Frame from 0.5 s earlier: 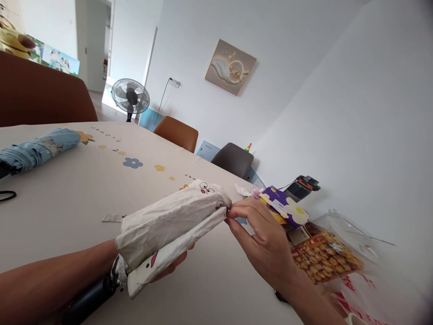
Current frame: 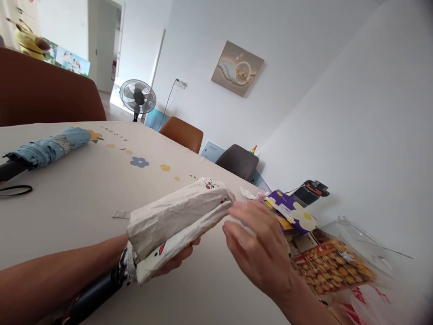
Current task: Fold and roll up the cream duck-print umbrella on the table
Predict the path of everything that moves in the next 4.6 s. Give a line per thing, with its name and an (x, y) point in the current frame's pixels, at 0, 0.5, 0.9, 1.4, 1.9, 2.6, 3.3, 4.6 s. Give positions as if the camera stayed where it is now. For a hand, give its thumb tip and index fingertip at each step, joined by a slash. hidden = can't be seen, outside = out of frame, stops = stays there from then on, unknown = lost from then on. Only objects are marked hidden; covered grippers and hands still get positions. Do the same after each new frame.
cream duck-print folding umbrella: (173, 230) (169, 247) (172, 260) (212, 234) (205, 243) (196, 248) (205, 255) (208, 262)
right hand: (232, 236)/(222, 229) (197, 247)/(184, 230) (204, 242)/(189, 231) (246, 233)/(234, 236) (221, 253)/(214, 233) (207, 259)/(206, 250) (204, 273)/(202, 261) (203, 278)/(203, 275)

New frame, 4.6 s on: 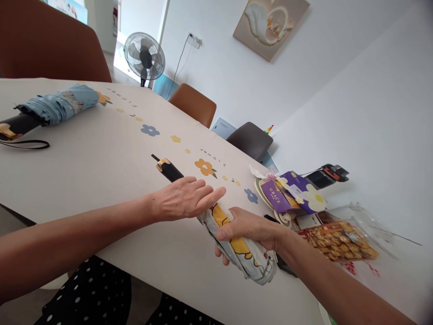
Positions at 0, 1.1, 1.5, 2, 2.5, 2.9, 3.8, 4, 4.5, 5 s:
cream duck-print folding umbrella: (222, 226) (224, 223) (214, 218) (212, 216) (217, 231) (216, 219) (218, 228) (214, 227) (215, 227) (219, 231)
left hand: (205, 197)/(224, 192) (210, 213)/(233, 207) (203, 198)/(210, 200) (202, 202)/(201, 205) (212, 204)/(213, 205) (206, 201)/(218, 200) (207, 203)/(209, 206) (201, 208)/(206, 211) (205, 204)/(203, 206) (208, 208)/(205, 209)
right hand: (218, 238)/(216, 235) (211, 222)/(209, 218) (211, 231)/(219, 221) (210, 231)/(218, 214) (216, 245)/(208, 242) (216, 235)/(220, 228) (217, 245)/(218, 237) (221, 244)/(222, 232) (207, 224)/(220, 230) (236, 205)/(228, 203)

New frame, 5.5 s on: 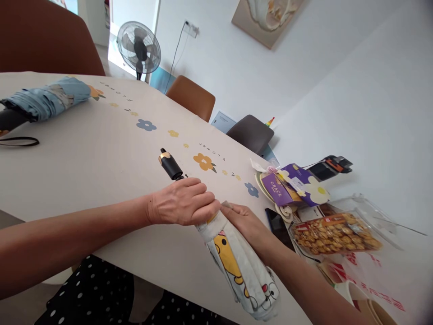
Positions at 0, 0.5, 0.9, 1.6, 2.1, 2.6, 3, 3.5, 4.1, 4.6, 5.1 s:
cream duck-print folding umbrella: (219, 237) (222, 228) (212, 217) (216, 217) (219, 227) (220, 201) (215, 182) (236, 177) (203, 161) (211, 172) (205, 172)
left hand: (209, 205)/(214, 206) (209, 200)/(223, 199) (199, 198)/(203, 201) (204, 198)/(206, 200) (206, 204)/(212, 203) (200, 185)/(220, 183) (195, 176)/(212, 167) (209, 199)/(214, 168) (204, 183)/(200, 178) (207, 184)/(199, 181) (201, 189)/(197, 189)
right hand: (219, 204)/(223, 222) (223, 200)/(217, 214) (216, 209)/(214, 198) (225, 209)/(227, 215) (219, 212)/(222, 224) (230, 195)/(215, 200) (226, 183)/(222, 168) (254, 174)/(249, 162) (223, 161)/(207, 158) (211, 173)/(205, 171) (216, 173)/(207, 171)

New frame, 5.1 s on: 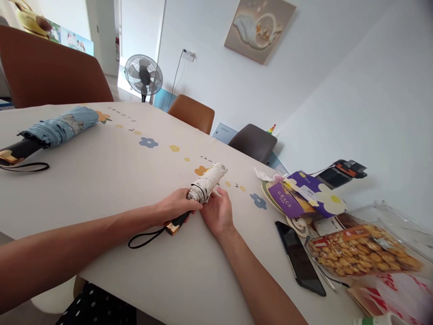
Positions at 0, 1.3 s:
left hand: (201, 205)/(197, 204) (197, 222)/(197, 215)
right hand: (215, 186)/(206, 185) (217, 197)/(220, 202)

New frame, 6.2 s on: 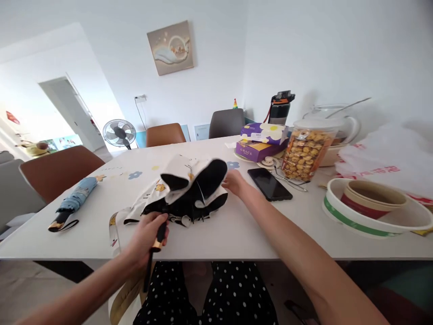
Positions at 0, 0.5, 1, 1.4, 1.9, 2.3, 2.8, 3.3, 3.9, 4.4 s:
cream duck-print folding umbrella: (181, 191) (179, 179) (174, 170) (167, 173) (168, 174) (167, 175) (169, 175) (172, 174) (168, 175) (168, 176)
left hand: (167, 211)/(165, 220) (180, 193)/(182, 199) (178, 185)/(181, 189) (176, 189)/(177, 192) (172, 179)/(177, 192) (175, 182)/(179, 190) (174, 182)/(180, 188) (173, 182)/(178, 188) (173, 182)/(179, 189) (175, 184)/(179, 193)
right hand: (223, 167)/(223, 168) (203, 167)/(200, 167) (179, 174)/(175, 176) (176, 179)/(172, 181) (177, 183)/(173, 184) (185, 170)/(182, 173) (193, 172)/(187, 169) (194, 153)/(193, 151) (184, 165)/(185, 170) (176, 173)/(175, 175)

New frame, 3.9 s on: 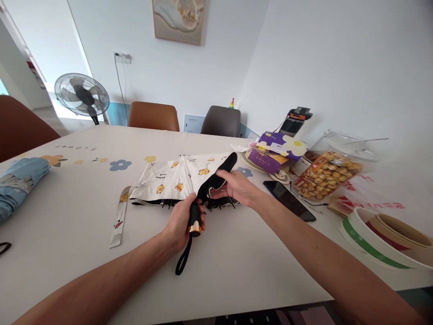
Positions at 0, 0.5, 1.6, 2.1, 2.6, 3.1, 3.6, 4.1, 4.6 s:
left hand: (197, 193)/(202, 202) (198, 196)/(204, 209) (191, 188)/(194, 193) stops
right hand: (215, 171)/(211, 177) (200, 180)/(199, 183) (230, 177)/(227, 172) (285, 196)/(292, 195) (277, 199)/(289, 195) (243, 182)/(240, 180) (190, 168)/(189, 169) (202, 185)/(186, 182) (196, 183)/(193, 186)

